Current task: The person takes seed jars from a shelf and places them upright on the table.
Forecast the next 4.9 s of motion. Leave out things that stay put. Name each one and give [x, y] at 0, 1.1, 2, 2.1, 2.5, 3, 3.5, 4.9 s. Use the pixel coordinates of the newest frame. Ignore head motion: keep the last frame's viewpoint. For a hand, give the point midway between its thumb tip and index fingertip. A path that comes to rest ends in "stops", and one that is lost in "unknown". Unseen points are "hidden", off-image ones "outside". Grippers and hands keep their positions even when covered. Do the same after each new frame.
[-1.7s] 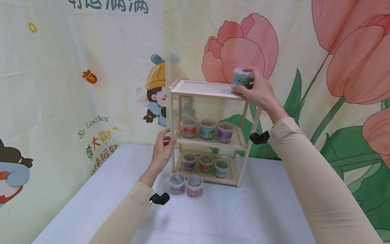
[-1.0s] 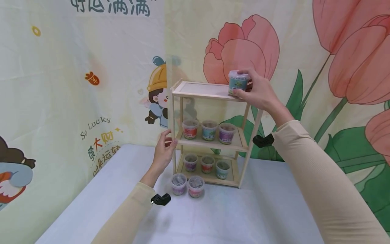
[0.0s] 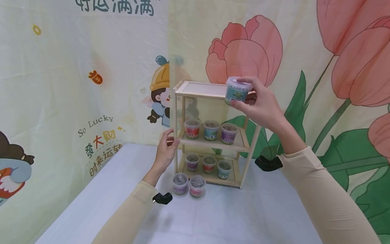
seed jar with teal label: [237, 91] [231, 149] [222, 166] [222, 168] [219, 174] [216, 181] [215, 184] [214, 189]
right hand: [234, 91] [227, 151] [220, 168] [219, 170] [216, 177] [213, 183] [212, 186] [208, 165]

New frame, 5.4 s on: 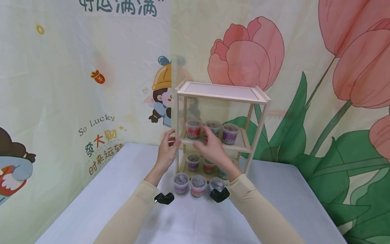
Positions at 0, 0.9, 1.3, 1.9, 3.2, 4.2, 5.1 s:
seed jar with red label: [193, 129] [191, 129] [191, 130] [191, 133] [212, 139] [233, 144] [246, 169]
right hand: [196, 134] [187, 128] [187, 128] [186, 132] [208, 142] [230, 147] [242, 173]

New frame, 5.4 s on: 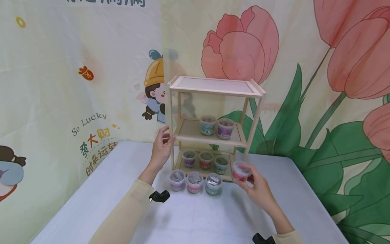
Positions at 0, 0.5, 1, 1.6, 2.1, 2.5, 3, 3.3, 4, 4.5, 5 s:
seed jar with red label: [242, 172] [238, 181] [234, 185] [232, 187] stops
right hand: [237, 175] [234, 183] [230, 186] [229, 189] [234, 185] [222, 155] [209, 132] [206, 129] [200, 127] stops

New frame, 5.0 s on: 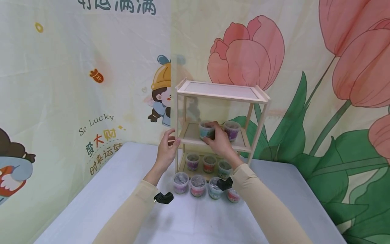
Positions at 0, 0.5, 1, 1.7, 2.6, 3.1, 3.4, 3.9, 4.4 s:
seed jar with teal label: [207, 131] [208, 132] [214, 135] [233, 146] [262, 172] [261, 185] [258, 189] [254, 193] [254, 194]
right hand: [203, 131] [204, 132] [211, 137] [230, 149] [259, 175] [259, 188] [255, 192] [251, 195] [252, 198]

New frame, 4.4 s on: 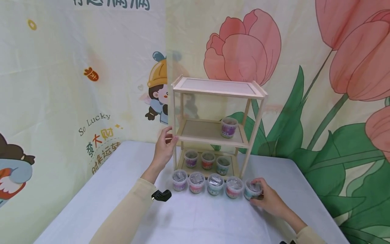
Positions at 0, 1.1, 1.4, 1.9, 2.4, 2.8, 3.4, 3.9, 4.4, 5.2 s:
seed jar with purple label: [229, 127] [229, 127] [229, 128] [229, 127] [229, 127] [229, 128] [216, 131] [208, 138] [202, 157] [196, 179]
right hand: [250, 193] [232, 130] [228, 125] [225, 125] [225, 126] [224, 127] [211, 130] [203, 140] [197, 161] [190, 183]

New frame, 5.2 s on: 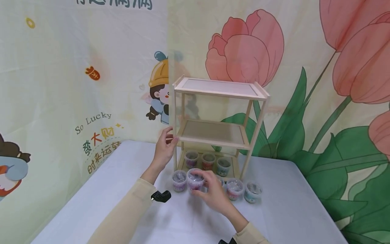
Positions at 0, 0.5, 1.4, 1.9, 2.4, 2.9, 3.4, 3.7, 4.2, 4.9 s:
seed jar with purple label: [196, 180] [192, 186] [187, 197] stops
right hand: [190, 184] [187, 190] [182, 201] [180, 202] [181, 203] [193, 196] [201, 164] [197, 156] [191, 156] [188, 159]

